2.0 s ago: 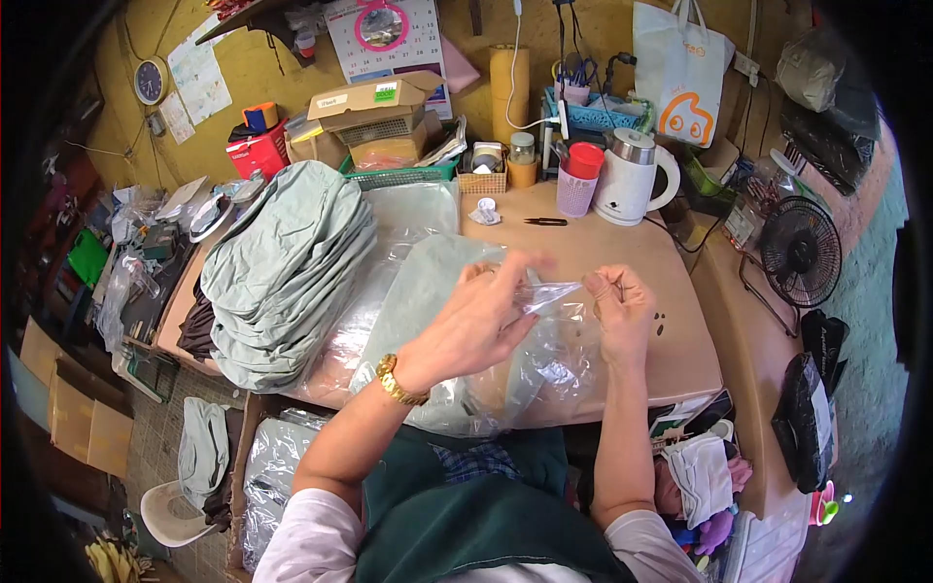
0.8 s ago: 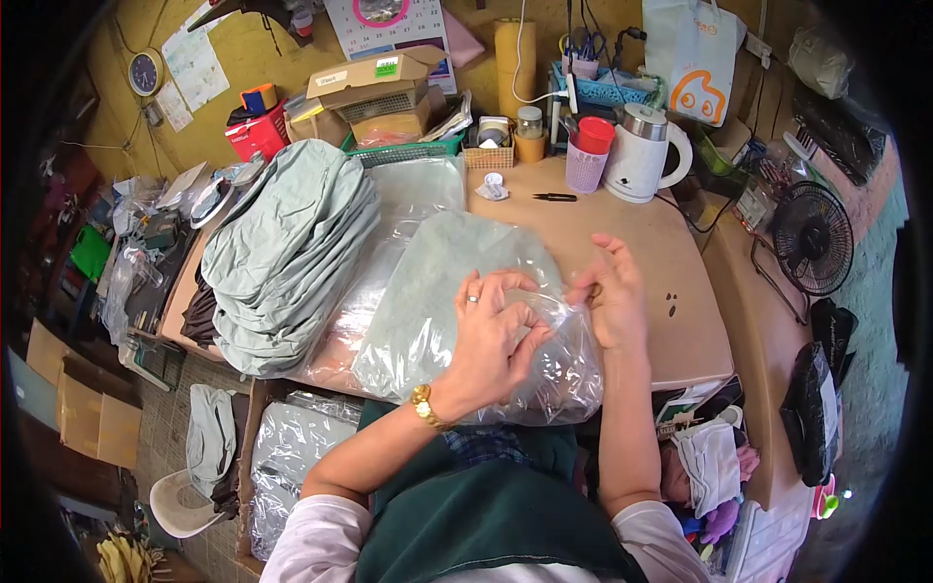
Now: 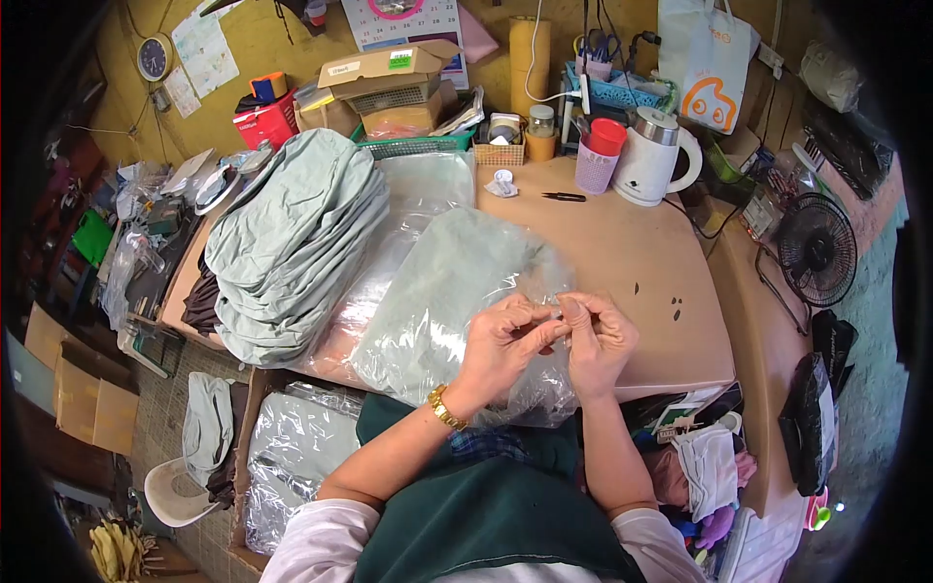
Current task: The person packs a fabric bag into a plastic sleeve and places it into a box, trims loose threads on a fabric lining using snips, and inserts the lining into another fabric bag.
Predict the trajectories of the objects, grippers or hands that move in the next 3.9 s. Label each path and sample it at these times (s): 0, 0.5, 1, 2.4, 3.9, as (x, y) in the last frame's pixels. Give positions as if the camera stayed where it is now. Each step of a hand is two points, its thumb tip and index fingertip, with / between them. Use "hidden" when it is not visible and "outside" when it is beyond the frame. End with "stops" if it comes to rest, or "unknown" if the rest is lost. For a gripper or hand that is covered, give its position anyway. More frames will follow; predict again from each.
pale green fabric bag in clear plastic sleeve: (455, 310) (452, 308) (453, 305) (587, 232) (540, 313)
left hand: (559, 325)/(560, 312) (542, 325)/(543, 312) (549, 336)/(553, 318) (598, 21)/(595, 18) (452, 311)/(461, 311)
right hand: (567, 301)/(563, 302) (561, 322)/(564, 322) (561, 327)/(562, 312) (608, 314)/(595, 299) (568, 280)/(580, 253)

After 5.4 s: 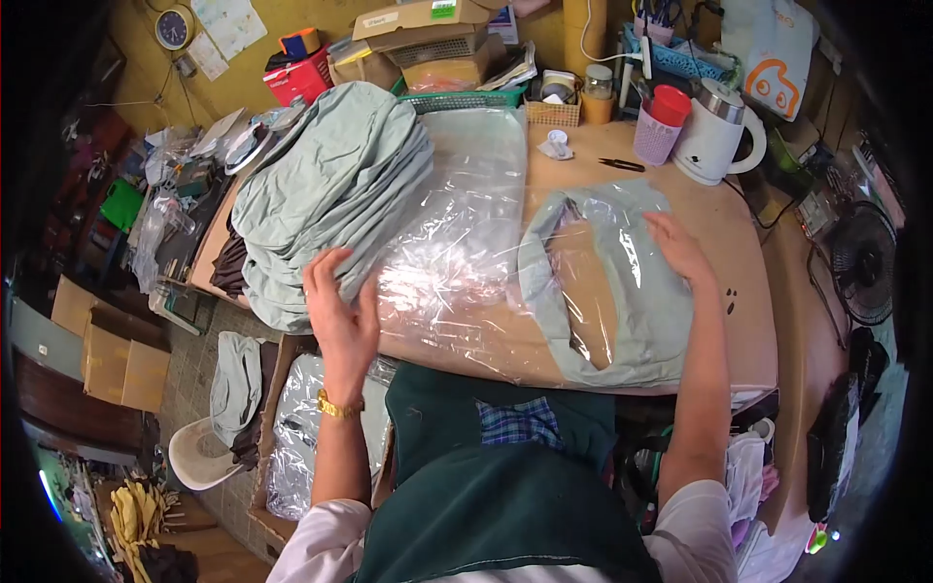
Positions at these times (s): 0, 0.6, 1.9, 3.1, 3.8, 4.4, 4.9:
pale green fabric bag in clear plastic sleeve: (590, 289) (590, 286) (591, 281) (289, 419) (328, 420) (308, 413) (308, 413)
pale green fabric bag with brown lining: (311, 146) (311, 146) (311, 146) (311, 146) (311, 146) (309, 166) (353, 182)
left hand: (363, 279)/(346, 252) (488, 275)/(464, 234) (573, 328)/(560, 271) (277, 508)/(276, 507) (327, 457)/(301, 454) (288, 233)/(276, 214) (426, 243)/(431, 219)
right hand: (647, 227)/(639, 216) (578, 242)/(587, 206) (629, 318)/(637, 263) (316, 387)/(310, 384) (370, 439)/(356, 415) (603, 184)/(614, 165) (595, 151)/(591, 140)

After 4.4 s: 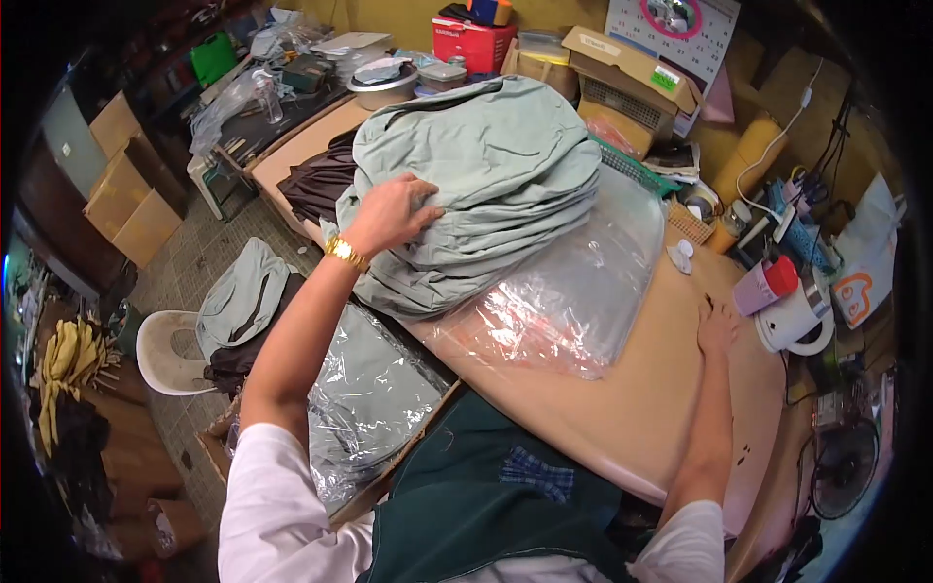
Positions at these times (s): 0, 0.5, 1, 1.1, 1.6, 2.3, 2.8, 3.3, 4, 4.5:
pale green fabric bag with brown lining: (466, 138) (530, 194) (581, 387) (588, 396) (612, 359) (641, 419) (647, 430) (656, 455) (654, 468) (655, 475)
black thread snips: (710, 303) (761, 328) (692, 420) (675, 419) (731, 403) (685, 371) (680, 359) (659, 388) (634, 399) (627, 404)
left hand: (434, 202)/(428, 172) (594, 309)/(607, 289) unknown
right hand: (703, 313)/(718, 301) (752, 313)/(750, 299) (687, 425)/(684, 412) (657, 424)/(664, 411) (713, 400)/(713, 390) (678, 362)/(668, 368) (663, 358)/(663, 357) (634, 379)/(639, 388) (640, 418)/(662, 397) (632, 420)/(641, 430)

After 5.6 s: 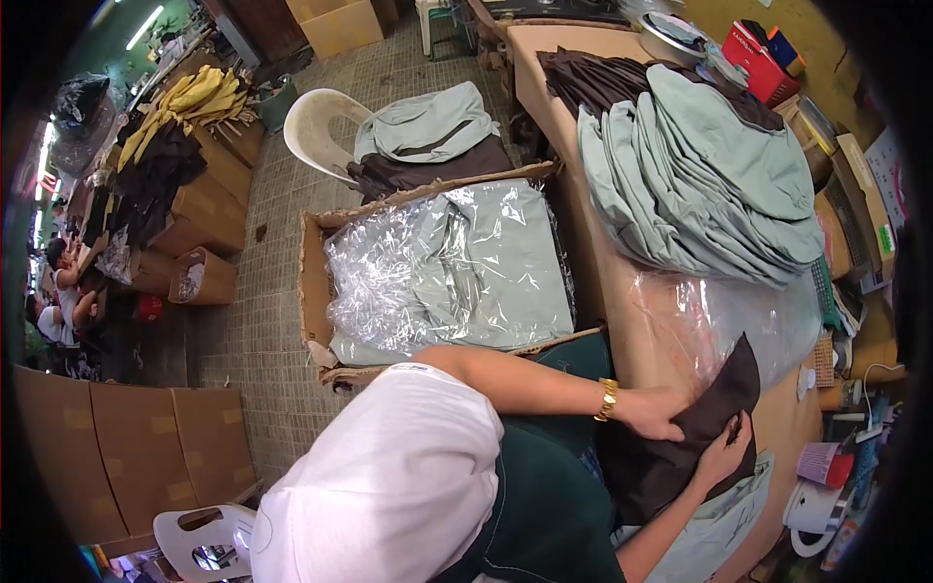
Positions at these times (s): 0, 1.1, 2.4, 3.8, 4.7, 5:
pale green fabric bag with brown lining: (692, 459) (745, 419) (723, 414) (689, 498) (702, 510) (699, 503)
black thread snips: (733, 430) hidden hidden (755, 463) (767, 478) (713, 499)
left hand: (686, 438)/(685, 422) (397, 164)/(381, 193) (388, 148)/(370, 131) (749, 387)/(748, 350) (697, 432)/(681, 422) (698, 404)/(683, 414)
right hand: (734, 421)/(745, 412) (735, 415)/(748, 413) (719, 404)/(744, 406) (756, 442)/(760, 436) (774, 459)/(777, 455) (715, 495)/(734, 493)

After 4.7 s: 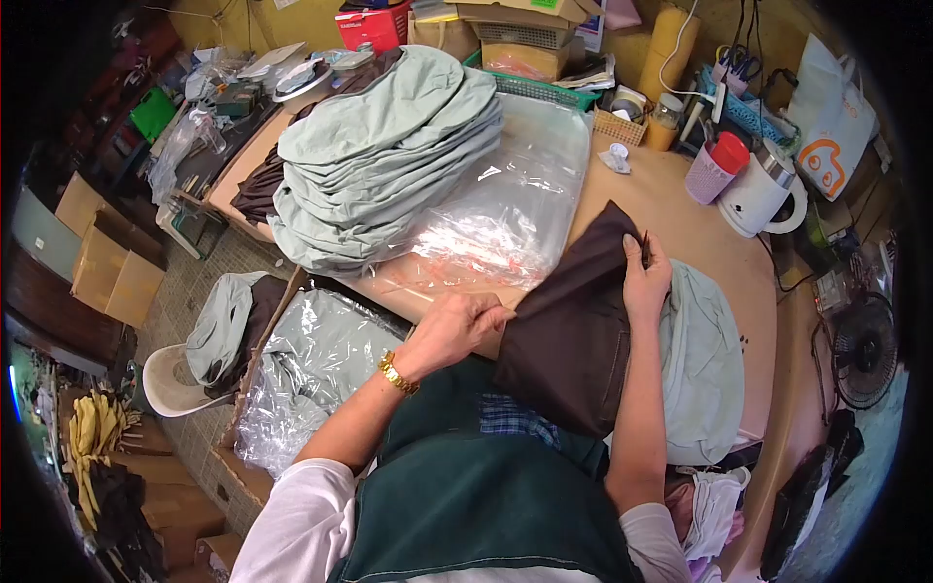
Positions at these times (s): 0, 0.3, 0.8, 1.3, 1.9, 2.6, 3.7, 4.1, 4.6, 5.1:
pale green fabric bag with brown lining: (612, 343) (612, 339) (630, 346) (616, 345) (606, 342) (622, 333) (600, 323) stops
black thread snips: (646, 251) (635, 317) (612, 315) (572, 316) (527, 305) (621, 297) (528, 304) (527, 305) (535, 321) (594, 301)
left hand: (507, 314)/(492, 322) (487, 297)/(492, 314) (542, 307)/(533, 301) (507, 313)/(508, 326) (505, 312)/(505, 323) (493, 293)/(501, 297) (509, 313)/(514, 325) (508, 314)/(511, 326) (502, 312)/(506, 325) (492, 310)/(495, 324)
right hand: (627, 236)/(630, 229) (631, 313)/(647, 291) (600, 311)/(607, 297) (572, 322)/(579, 305) (538, 319)/(543, 312) (608, 291)/(625, 277) (536, 317)/(540, 299) (536, 321)/(541, 303) (540, 330)/(549, 310) (563, 317)/(582, 284)

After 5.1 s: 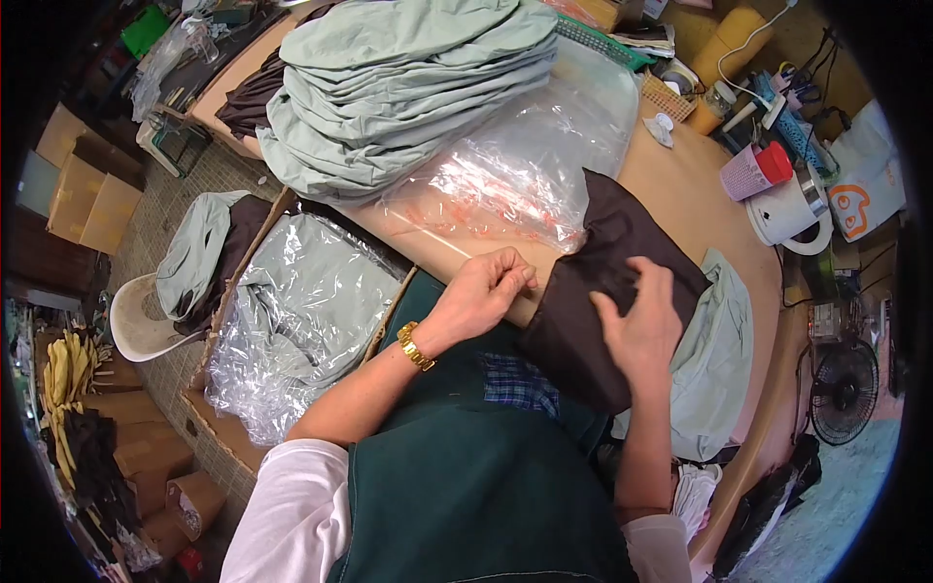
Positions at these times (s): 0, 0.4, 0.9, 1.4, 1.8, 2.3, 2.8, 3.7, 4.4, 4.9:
pale green fabric bag with brown lining: (639, 309) (642, 305) (648, 297) (640, 298) (636, 297) (658, 305) (668, 278) stops
black thread snips: (633, 279) (660, 270) (653, 253) (562, 266) (563, 276) (660, 291) (652, 235) (577, 263) (581, 287) (581, 296)
left hand: (529, 272)/(527, 288) (557, 281)/(544, 247) (539, 264)/(539, 283) (535, 259)/(537, 278) (535, 259)/(535, 280) (487, 236)/(483, 270) (537, 283)/(526, 296) (548, 282)/(546, 303) (541, 276)/(539, 295) (537, 279)/(536, 297)
right hand: (606, 293)/(634, 263) (648, 264)/(664, 253) (646, 256)/(659, 242) (565, 276)/(576, 257) (563, 282)/(579, 260) (645, 284)/(674, 274) (639, 231)/(658, 220) (581, 276)/(594, 263) (582, 297)/(600, 283) (586, 306)/(607, 288)

